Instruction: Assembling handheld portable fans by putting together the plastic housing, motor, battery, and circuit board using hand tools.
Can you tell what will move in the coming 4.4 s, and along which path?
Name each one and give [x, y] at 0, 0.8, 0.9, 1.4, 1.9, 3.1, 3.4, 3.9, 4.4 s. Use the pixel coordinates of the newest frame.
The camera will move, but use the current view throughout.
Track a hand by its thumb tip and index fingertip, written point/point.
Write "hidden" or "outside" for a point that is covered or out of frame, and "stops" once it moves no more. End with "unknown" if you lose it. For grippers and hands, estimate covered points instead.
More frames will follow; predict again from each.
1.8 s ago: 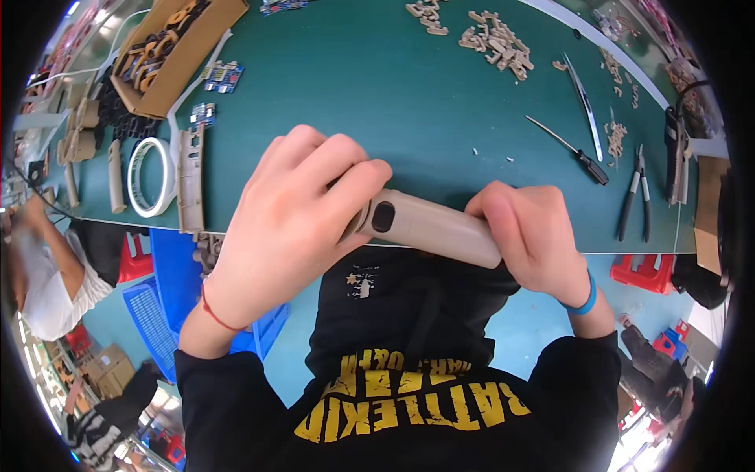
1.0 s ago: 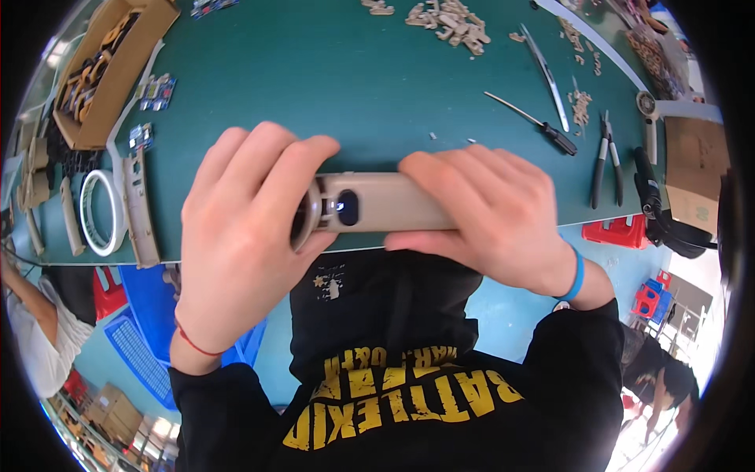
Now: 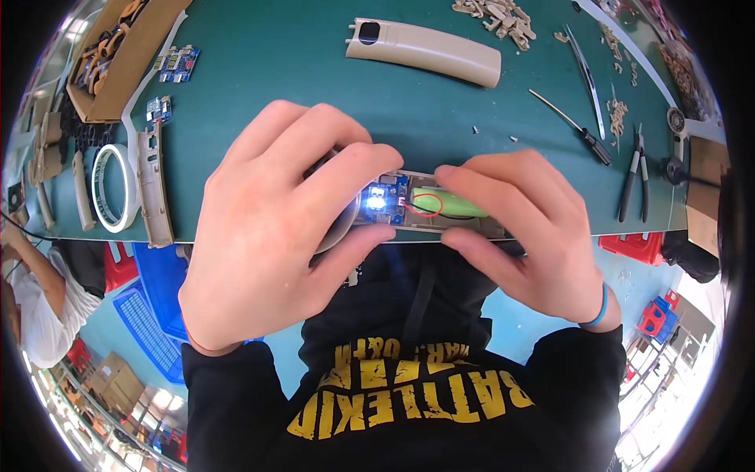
beige handle cover with display window: [427, 51] [427, 51] [427, 51] [427, 51] [427, 51] [427, 51] [427, 51] [427, 51] [549, 32]
black-handled screwdriver: [579, 131] [496, 247] [466, 234] hidden hidden hidden hidden [548, 132] [548, 132]
left hand: [360, 233]/[380, 167] [353, 229]/[371, 171] [357, 229]/[373, 167] [380, 225]/[409, 161] [363, 236]/[382, 164] [357, 240]/[376, 168] [359, 234]/[377, 165] [358, 225]/[368, 170] [360, 226]/[370, 172]
right hand: [467, 236]/[452, 188] [511, 244]/[501, 234] [494, 241]/[477, 230] [502, 232]/[459, 220] [498, 256]/[448, 223] [516, 241]/[457, 177] [513, 224]/[455, 179] [534, 96]/[525, 56] outside

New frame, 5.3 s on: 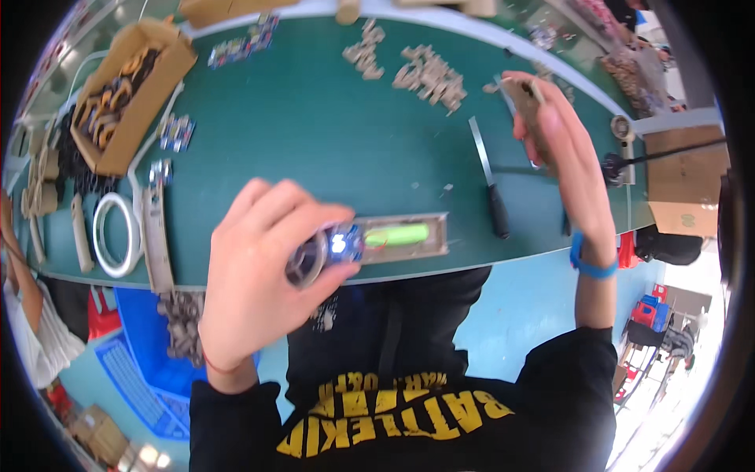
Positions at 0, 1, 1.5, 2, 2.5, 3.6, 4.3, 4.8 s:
beige handheld fan body: [354, 242] [332, 252] [336, 249] [327, 252] [333, 258] [346, 227] [282, 172] [316, 168]
beige handle cover with display window: [527, 118] [393, 244] [398, 244] [396, 244] [398, 252] [393, 260] [318, 223] [340, 222]
left hand: [333, 267]/[337, 221] [346, 288]/[333, 214] [356, 296]/[336, 213] [337, 283]/[325, 221] [335, 282]/[331, 230] [353, 291]/[246, 179] [295, 188]/[328, 160] [360, 225]/[351, 152]
right hand: [540, 118]/[510, 101] [390, 275]/[370, 221] [393, 273]/[372, 212] [398, 283]/[373, 215] [404, 254]/[409, 266] [398, 299]/[387, 247] [448, 153]/[447, 141] [452, 92]/[452, 81]

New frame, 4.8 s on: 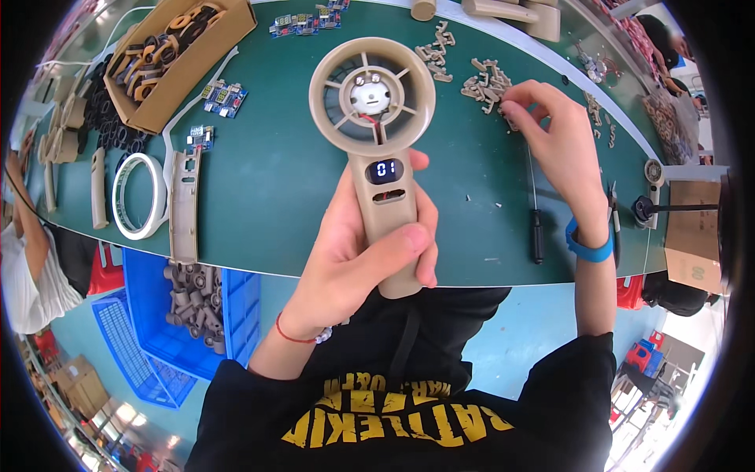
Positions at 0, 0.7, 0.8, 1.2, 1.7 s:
beige handheld fan body: [382, 163] [396, 165] [390, 166] [386, 168] [405, 173]
beige handle cover with display window: [392, 222] [399, 224] [395, 224] [392, 227] [404, 230]
small beige plastic button piece: hidden hidden [507, 103] [522, 146] [447, 223]
left hand: [421, 230]/[418, 153] [428, 236]/[427, 155] [425, 236]/[424, 156] [424, 241]/[419, 158] [435, 248]/[428, 157]
right hand: [512, 111]/[513, 99] [517, 116]/[510, 104] [518, 117]/[514, 106] [516, 162]/[524, 140] [450, 249]/[461, 217]

